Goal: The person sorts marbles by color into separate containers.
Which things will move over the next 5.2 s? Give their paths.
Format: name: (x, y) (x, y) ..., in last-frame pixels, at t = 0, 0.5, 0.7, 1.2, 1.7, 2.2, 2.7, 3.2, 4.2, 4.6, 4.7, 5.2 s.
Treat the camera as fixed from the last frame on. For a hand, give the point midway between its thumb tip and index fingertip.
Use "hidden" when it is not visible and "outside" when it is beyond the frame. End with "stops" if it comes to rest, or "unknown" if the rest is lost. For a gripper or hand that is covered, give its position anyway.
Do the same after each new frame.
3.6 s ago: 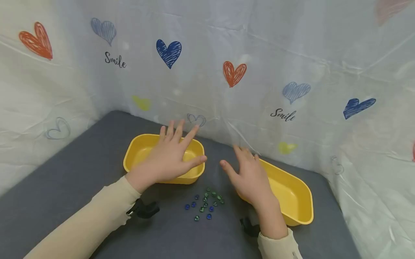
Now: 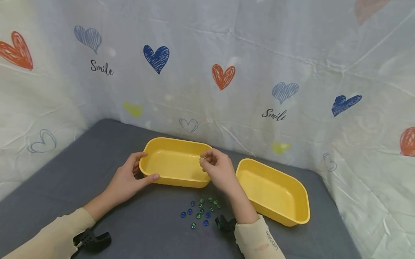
green glass marble: (202, 160) (197, 161) (197, 162) (197, 162) (156, 170) (156, 170) (156, 170) (156, 170) hidden hidden hidden hidden
green glass marble: (202, 201) (202, 201) (202, 201) (202, 201) (202, 201) (202, 201) (202, 201) (202, 201) (201, 201) (200, 199) (199, 199) (201, 190)
right hand: (199, 159) (196, 161) (196, 162) (196, 163) (197, 164) (199, 180) (199, 195) (200, 200) (198, 203) (197, 201) (196, 202) (199, 192)

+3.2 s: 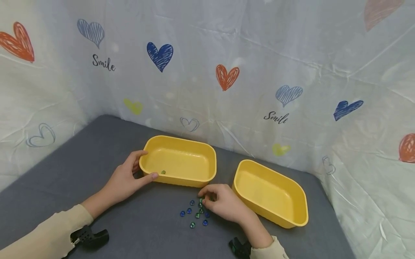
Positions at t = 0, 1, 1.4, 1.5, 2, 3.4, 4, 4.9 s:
green glass marble: (201, 201) (201, 201) (201, 200) (200, 200) (204, 192) (214, 168) (168, 175) (168, 175)
right hand: (199, 200) (198, 202) (197, 201) (196, 202) (199, 192) (207, 167) stops

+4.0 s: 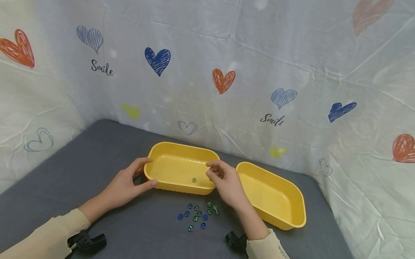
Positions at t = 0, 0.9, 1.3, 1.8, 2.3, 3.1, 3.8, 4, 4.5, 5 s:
green glass marble: (196, 208) (196, 208) (196, 208) (196, 208) (196, 208) (195, 209) (194, 203) (198, 189) (203, 174) (205, 171)
right hand: (205, 169) (206, 171) (198, 181) (190, 203) (191, 207) (191, 212) (192, 204) (196, 190) (202, 174) (204, 171)

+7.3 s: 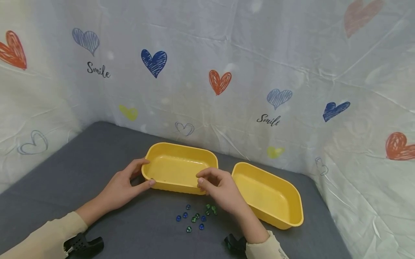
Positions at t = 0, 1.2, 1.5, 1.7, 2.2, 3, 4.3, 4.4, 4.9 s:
green glass marble: (197, 215) (197, 215) (196, 215) (196, 215) (195, 212) (195, 194) (196, 176) (151, 178) (151, 178)
right hand: (196, 180) (193, 212) (193, 217) (193, 218) (193, 214) (192, 195) (199, 173) stops

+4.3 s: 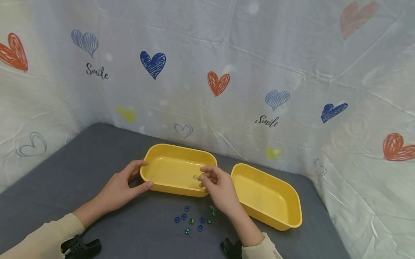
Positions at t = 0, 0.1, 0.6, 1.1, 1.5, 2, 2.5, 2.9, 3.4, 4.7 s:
green glass marble: (195, 177) (150, 179) (150, 179) (150, 179) (150, 179) hidden hidden hidden hidden hidden
green glass marble: (192, 221) (192, 221) (192, 221) (192, 221) (192, 221) (192, 221) (192, 221) (192, 221) (189, 222) (192, 207)
right hand: (198, 174) (198, 174) (197, 175) (197, 176) (195, 178) (194, 181) (189, 202) (188, 216) (186, 223) (189, 209)

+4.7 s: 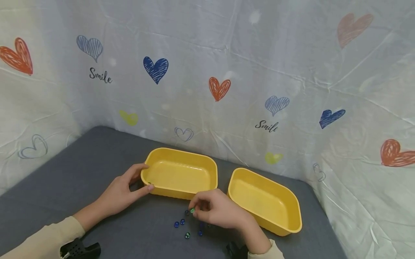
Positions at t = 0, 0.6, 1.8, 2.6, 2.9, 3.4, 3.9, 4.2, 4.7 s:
green glass marble: (193, 211) (197, 196) (202, 181) hidden hidden hidden hidden hidden hidden
right hand: (190, 213) (194, 198) (198, 183) (198, 185) (197, 187) (190, 200) (186, 228) (183, 237) (182, 239)

